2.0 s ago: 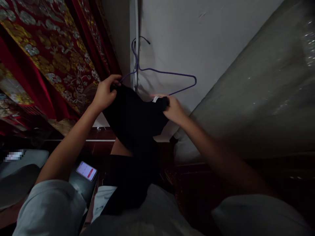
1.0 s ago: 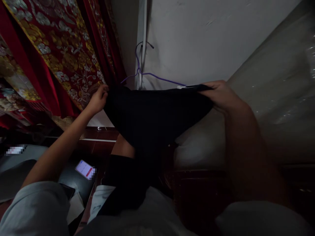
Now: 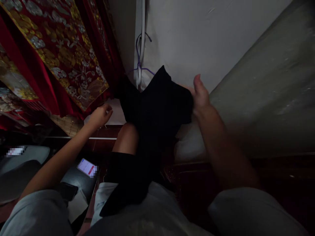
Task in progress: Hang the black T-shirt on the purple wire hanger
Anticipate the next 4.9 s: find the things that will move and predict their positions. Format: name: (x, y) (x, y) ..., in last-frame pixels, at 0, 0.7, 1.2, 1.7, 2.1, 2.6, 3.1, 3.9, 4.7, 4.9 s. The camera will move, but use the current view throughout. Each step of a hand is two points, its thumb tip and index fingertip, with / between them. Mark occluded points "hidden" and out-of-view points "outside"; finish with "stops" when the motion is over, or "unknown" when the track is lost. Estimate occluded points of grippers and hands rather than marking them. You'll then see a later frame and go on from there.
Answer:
black T-shirt: (150, 125) (145, 132) (131, 139) (140, 134) (148, 120) (147, 124) (144, 117) (143, 120) stops
purple wire hanger: (139, 72) (118, 90) (108, 101) (117, 84) (151, 54) (145, 71) (150, 69) stops
left hand: (112, 111)/(113, 110) (106, 85)/(117, 91) (103, 115)/(112, 110) (100, 90)/(99, 67) (120, 114)/(124, 93) (137, 127)/(137, 126) (142, 135)/(140, 126) (144, 137)/(145, 134) stops
right hand: (187, 78)/(166, 92) (144, 103)/(139, 104) (151, 98)/(149, 84) (166, 89)/(168, 102) (185, 74)/(180, 85) (184, 92)/(186, 89) (142, 128)/(143, 127) (151, 116)/(153, 121) (144, 130)/(144, 132) (142, 130)/(145, 134)

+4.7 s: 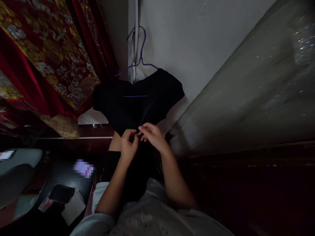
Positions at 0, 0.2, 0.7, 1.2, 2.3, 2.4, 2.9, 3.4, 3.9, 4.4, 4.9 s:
black T-shirt: (139, 118) (139, 117) (140, 121) (139, 116) (140, 111) (140, 111) (143, 120) (132, 128) (140, 137) (140, 135) hidden
left hand: (136, 134)/(138, 132) (137, 134)/(139, 133) (140, 135)/(140, 135) (139, 136)/(141, 135) (147, 133)/(147, 132) (147, 129)/(147, 126) (142, 69)/(136, 72) (106, 118)/(112, 123) (139, 118)/(141, 114) (127, 121)/(123, 128) (134, 124)/(135, 120)
right hand: (139, 128)/(139, 130) (137, 128)/(140, 131) (144, 88)/(145, 94) (138, 120)/(141, 130) (156, 54)/(151, 72) (155, 58)/(150, 75) (143, 85)/(145, 93) (136, 123)/(137, 128) (139, 128)/(138, 127) (143, 93)/(141, 90) unknown

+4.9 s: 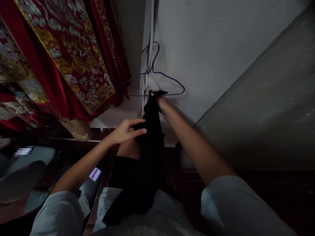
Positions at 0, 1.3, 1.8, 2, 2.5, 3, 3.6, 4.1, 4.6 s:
black T-shirt: hidden (157, 124) (163, 123) (160, 123) (162, 121) (135, 138) (141, 133) (148, 130) hidden
purple wire hanger: (151, 78) (152, 75) (155, 69) (155, 71) (162, 63) (124, 95) (104, 90) (122, 81) hidden
left hand: (146, 130)/(147, 127) (127, 81)/(128, 82) (135, 76)/(134, 75) (127, 83)/(123, 82) (135, 84)/(139, 73) (133, 98)/(134, 99) (114, 92)/(107, 86) (120, 104)/(117, 92) (124, 122)/(127, 115)

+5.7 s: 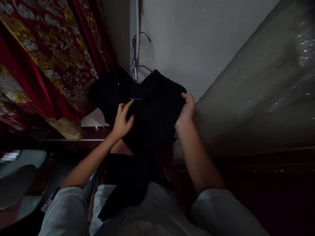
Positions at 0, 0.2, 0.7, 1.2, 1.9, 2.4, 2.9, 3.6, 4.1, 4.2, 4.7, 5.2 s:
black T-shirt: (145, 121) (147, 119) (149, 114) (143, 118) (142, 120) (143, 119) (141, 118) (142, 114) (142, 116) (142, 115) (139, 115) (148, 121)
left hand: (134, 115)/(134, 102) (139, 111)/(136, 107) (140, 110)/(140, 111) (133, 124)/(129, 119) (140, 134)/(138, 136) (141, 135)/(142, 134) (137, 136)/(139, 136) (145, 145)/(146, 146) (148, 147)/(150, 149) (148, 147)/(149, 149) (144, 136)/(144, 138) (145, 85)/(145, 88)
right hand: (184, 90)/(172, 95) (184, 89)/(172, 92) (143, 132)/(148, 130) (141, 132)/(144, 139) (145, 132)/(146, 122) (140, 133)/(144, 133) (138, 131)/(139, 135) (143, 87)/(143, 92) (144, 86)/(146, 93) (143, 86)/(144, 92) (144, 81)/(145, 87) (145, 89)/(149, 94)

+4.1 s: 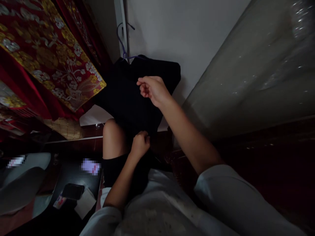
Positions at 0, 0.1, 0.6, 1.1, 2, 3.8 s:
black T-shirt: (138, 108) (137, 108) (135, 108) (143, 112) (141, 106) (134, 124)
left hand: (148, 138)/(149, 140) (147, 138)/(148, 140) (143, 128)/(143, 130) (136, 76)/(137, 79) (115, 111)/(117, 113) (94, 99)/(98, 98)
right hand: (136, 78)/(139, 84) (135, 78)/(137, 84) (136, 73)/(138, 79) (137, 80)/(142, 86) (137, 118)/(140, 122) (144, 87)/(148, 89)

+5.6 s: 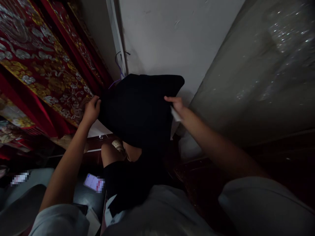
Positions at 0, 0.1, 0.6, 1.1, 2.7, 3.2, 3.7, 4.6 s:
black T-shirt: (140, 118) (141, 118) (141, 118) (143, 151) (136, 129) (136, 132) (133, 128) (132, 128)
purple wire hanger: (122, 76) (122, 76) (120, 75) (103, 99) (132, 82) stops
left hand: (101, 101)/(102, 101) (99, 100)/(100, 100) (100, 95)/(102, 94) (107, 96)/(112, 98) unknown
right hand: (160, 101)/(158, 102) (168, 101)/(166, 102) (173, 73)/(167, 77) (163, 145)/(145, 134) (138, 133)/(141, 140) (136, 134)/(138, 141) (147, 133)/(147, 136) (137, 116)/(137, 119)

